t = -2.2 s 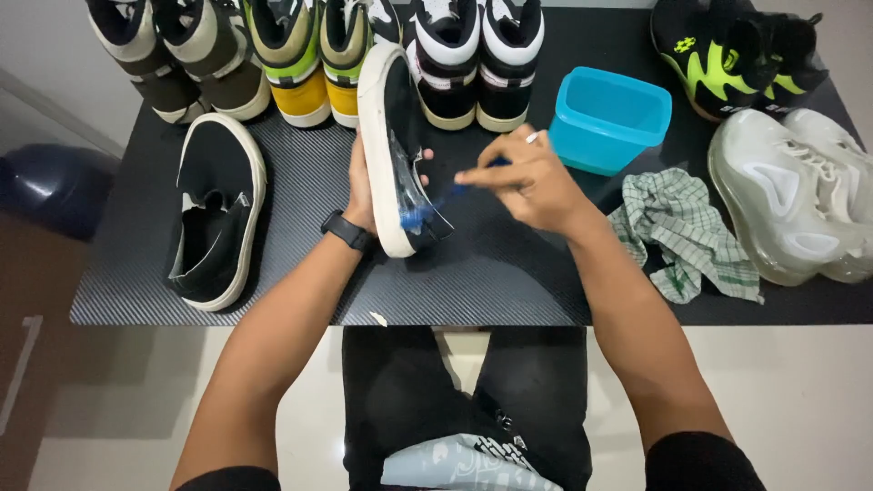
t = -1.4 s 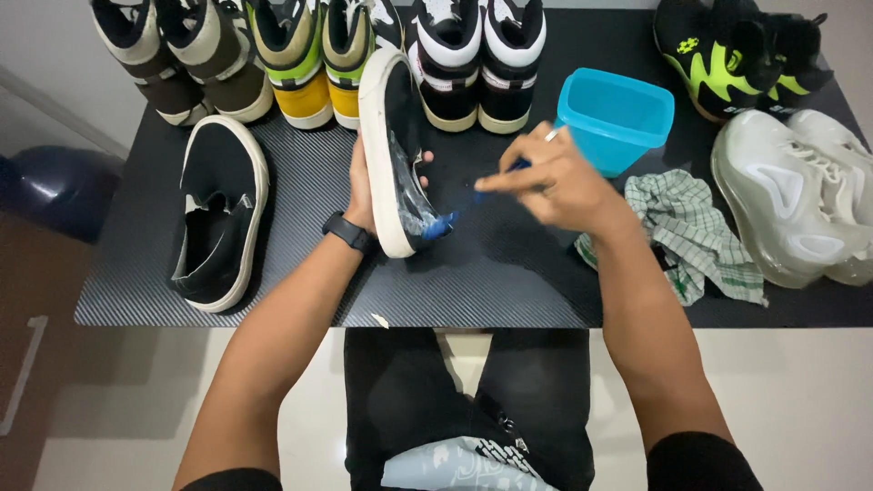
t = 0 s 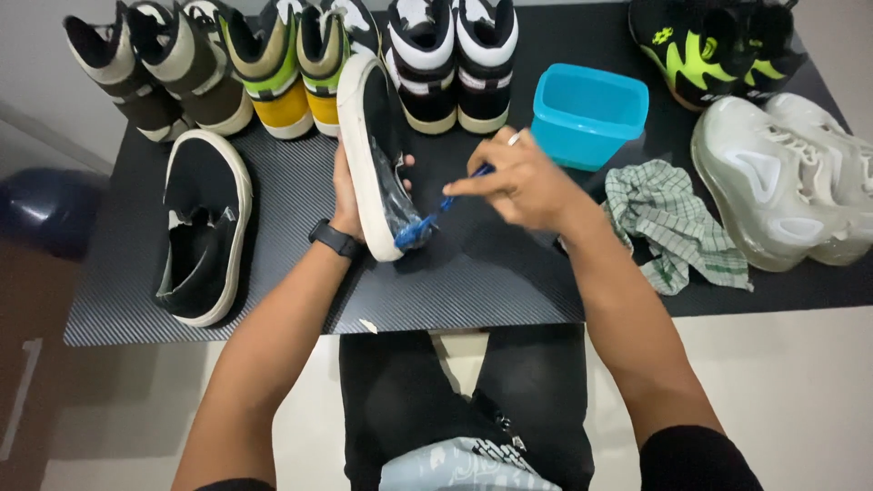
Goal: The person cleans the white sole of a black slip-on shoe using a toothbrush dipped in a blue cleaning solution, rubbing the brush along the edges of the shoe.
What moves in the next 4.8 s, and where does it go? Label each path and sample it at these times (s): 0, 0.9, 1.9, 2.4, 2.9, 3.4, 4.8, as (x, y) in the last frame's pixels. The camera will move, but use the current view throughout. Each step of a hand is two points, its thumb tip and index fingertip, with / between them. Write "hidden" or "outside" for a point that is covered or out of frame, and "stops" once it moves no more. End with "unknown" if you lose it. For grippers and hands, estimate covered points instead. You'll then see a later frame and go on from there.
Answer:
black slip-on shoe with white sole: (378, 158) (377, 161) (392, 165) (393, 165) (407, 186) stops
blue toothbrush: (443, 206) (430, 232) (422, 149) (430, 181) (454, 115) (478, 90) (488, 96)
left hand: (346, 134)/(388, 145) (347, 129)/(383, 144) (359, 134)/(409, 154) (359, 136)/(404, 154) (381, 153)/(454, 173) (382, 148)/(466, 183) (397, 142)/(432, 198)
right hand: (477, 186)/(453, 195) (456, 211)/(436, 225) (468, 158)/(442, 153) (474, 174)/(447, 173) (499, 136)/(466, 114) (516, 121)/(495, 96) (522, 129)/(504, 104)

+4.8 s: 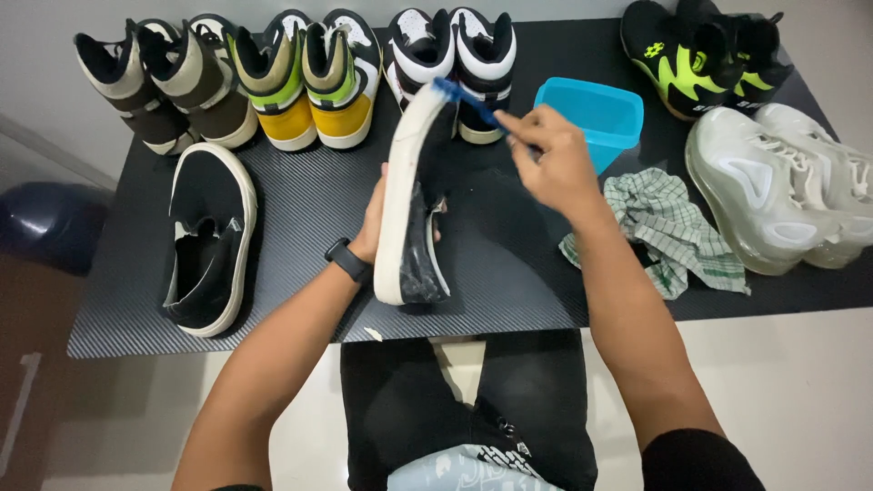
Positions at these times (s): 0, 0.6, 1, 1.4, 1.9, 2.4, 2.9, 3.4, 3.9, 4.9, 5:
black slip-on shoe with white sole: (412, 194) (405, 189) (402, 187) (383, 177) (406, 191) (411, 191) (413, 189) (392, 176) stops
blue toothbrush: (483, 108) (452, 114) (460, 103) (466, 108) (455, 114) (471, 107) (449, 123) (430, 164) (424, 194) (428, 158) (426, 168)
left hand: (396, 153)/(430, 206) (407, 164)/(451, 191) (385, 154)/(447, 188) (369, 177)/(440, 150) (406, 170)/(448, 193) (380, 156)/(440, 193) (390, 162)/(424, 200) (353, 145)/(402, 176) (358, 142)/(390, 149) (364, 149)/(401, 178) (360, 147)/(398, 179)
right hand: (517, 139)/(498, 115) (483, 145)/(468, 120) (489, 141)/(475, 114) (491, 141)/(479, 113) (489, 147)/(471, 123) (511, 139)/(487, 116) (495, 148)/(466, 128) (471, 166)/(445, 158) (466, 182)/(438, 179) (473, 167)/(442, 156) (472, 171)/(439, 161)

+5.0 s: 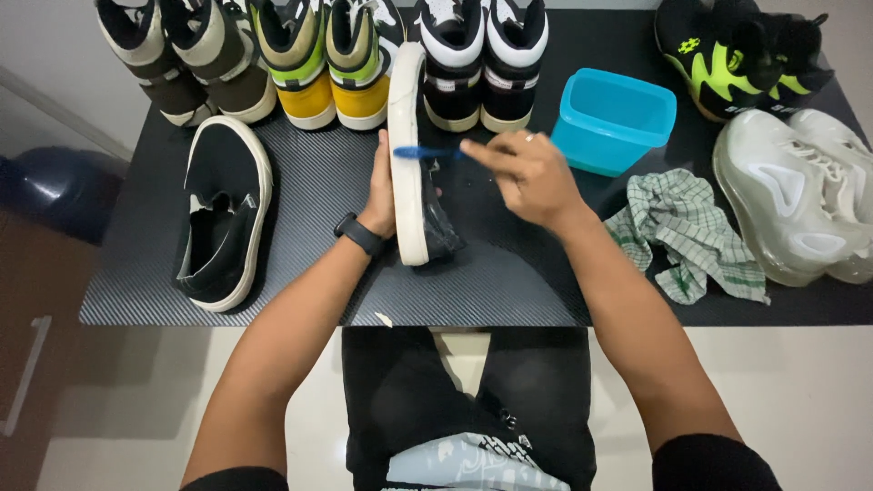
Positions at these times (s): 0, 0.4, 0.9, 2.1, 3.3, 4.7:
black slip-on shoe with white sole: (413, 157) (401, 155) (422, 170) (380, 141) (382, 146) (409, 163)
blue toothbrush: (449, 154) (443, 175) (451, 186) (447, 218) (456, 210) (448, 151)
left hand: (383, 129)/(420, 165) (368, 124)/(426, 142) (386, 140)/(455, 172) (340, 117)/(406, 146) (344, 115)/(404, 142) (386, 133)/(449, 157)
right hand: (496, 161)/(463, 148) (490, 167)/(457, 166) (497, 167)/(464, 172) (492, 189)/(453, 202) (498, 186)/(466, 193) (490, 162)/(467, 150)

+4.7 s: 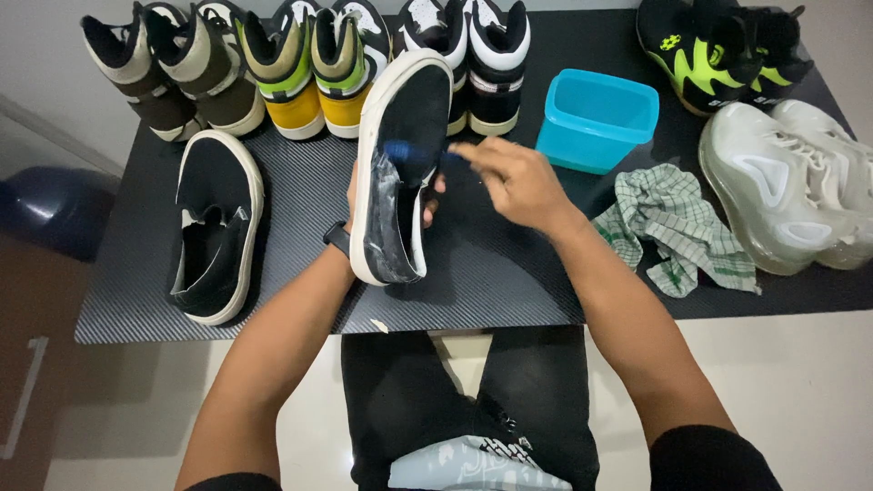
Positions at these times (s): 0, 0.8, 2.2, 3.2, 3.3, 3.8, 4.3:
black slip-on shoe with white sole: (398, 168) (413, 174) (413, 164) (415, 179) (415, 178) (415, 179) (422, 192)
blue toothbrush: (436, 154) (461, 163) (467, 154) (492, 95) (494, 93) (484, 94) (487, 98)
left hand: (375, 139)/(438, 161) (387, 151)/(449, 173) (389, 149)/(440, 160) (383, 148)/(456, 178) (383, 148)/(455, 178) (387, 145)/(454, 181) (401, 147)/(447, 195)
right hand: (478, 164)/(455, 153) (493, 168)/(473, 158) (501, 160)/(481, 155) (516, 121)/(504, 98) (514, 128)/(506, 101) (505, 132)/(496, 106) (521, 128)/(504, 106)

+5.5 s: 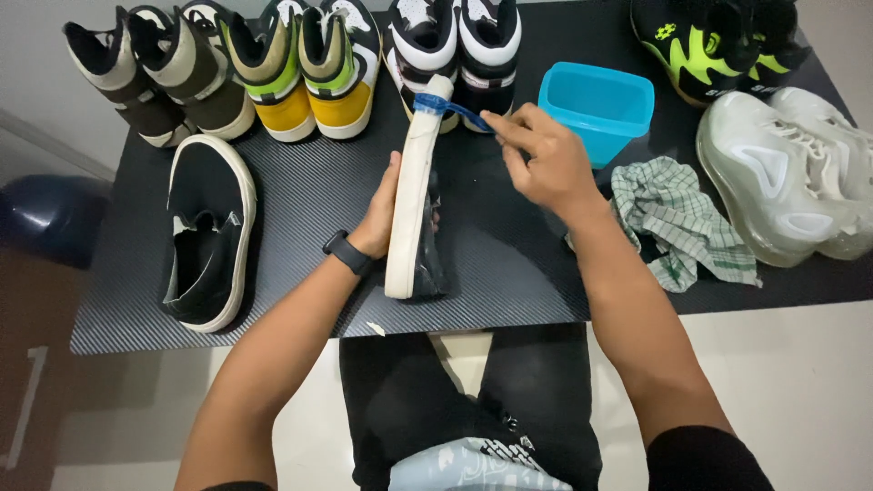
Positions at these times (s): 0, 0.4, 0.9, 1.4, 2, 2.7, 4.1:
blue toothbrush: (467, 113) (479, 97) (472, 100) (472, 100) (468, 104) (462, 116) (437, 163)
left hand: (401, 146)/(438, 195) (403, 149)/(436, 194) (404, 151)/(436, 194) (402, 148)/(437, 195) (402, 148)/(438, 194) (397, 151)/(434, 195) (368, 148)/(421, 188)
right hand: (507, 138)/(486, 122) (517, 129)/(498, 108) (505, 132)/(488, 113) (504, 131)/(489, 114) (501, 137)/(485, 119) (503, 139)/(478, 121) (480, 165)/(456, 156)

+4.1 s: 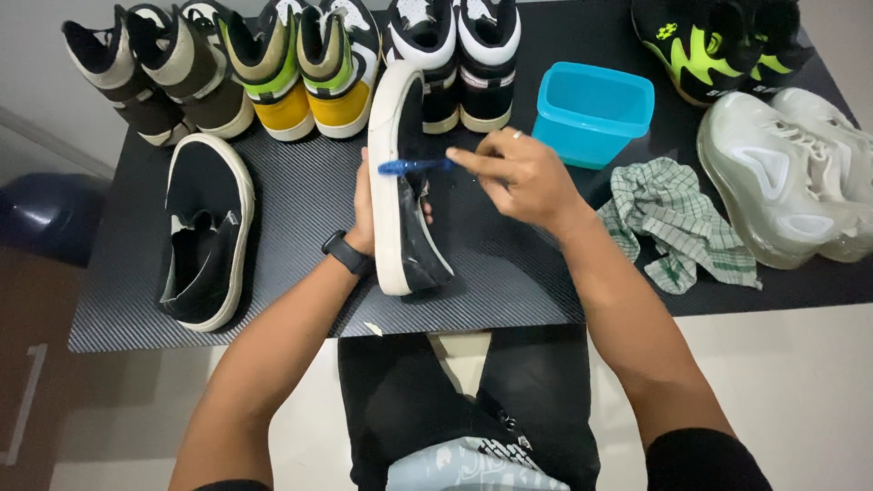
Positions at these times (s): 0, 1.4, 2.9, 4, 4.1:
blue toothbrush: (435, 164) (446, 128) (443, 137) (437, 172) (435, 191)
left hand: (366, 149)/(420, 188) (379, 147)/(418, 182) (378, 146)/(414, 178) (372, 147)/(391, 163) (369, 146)/(391, 163)
right hand: (478, 165)/(454, 157) (499, 144)/(463, 131) (491, 150)/(464, 140) (486, 169)/(451, 167) (481, 184)/(449, 186)

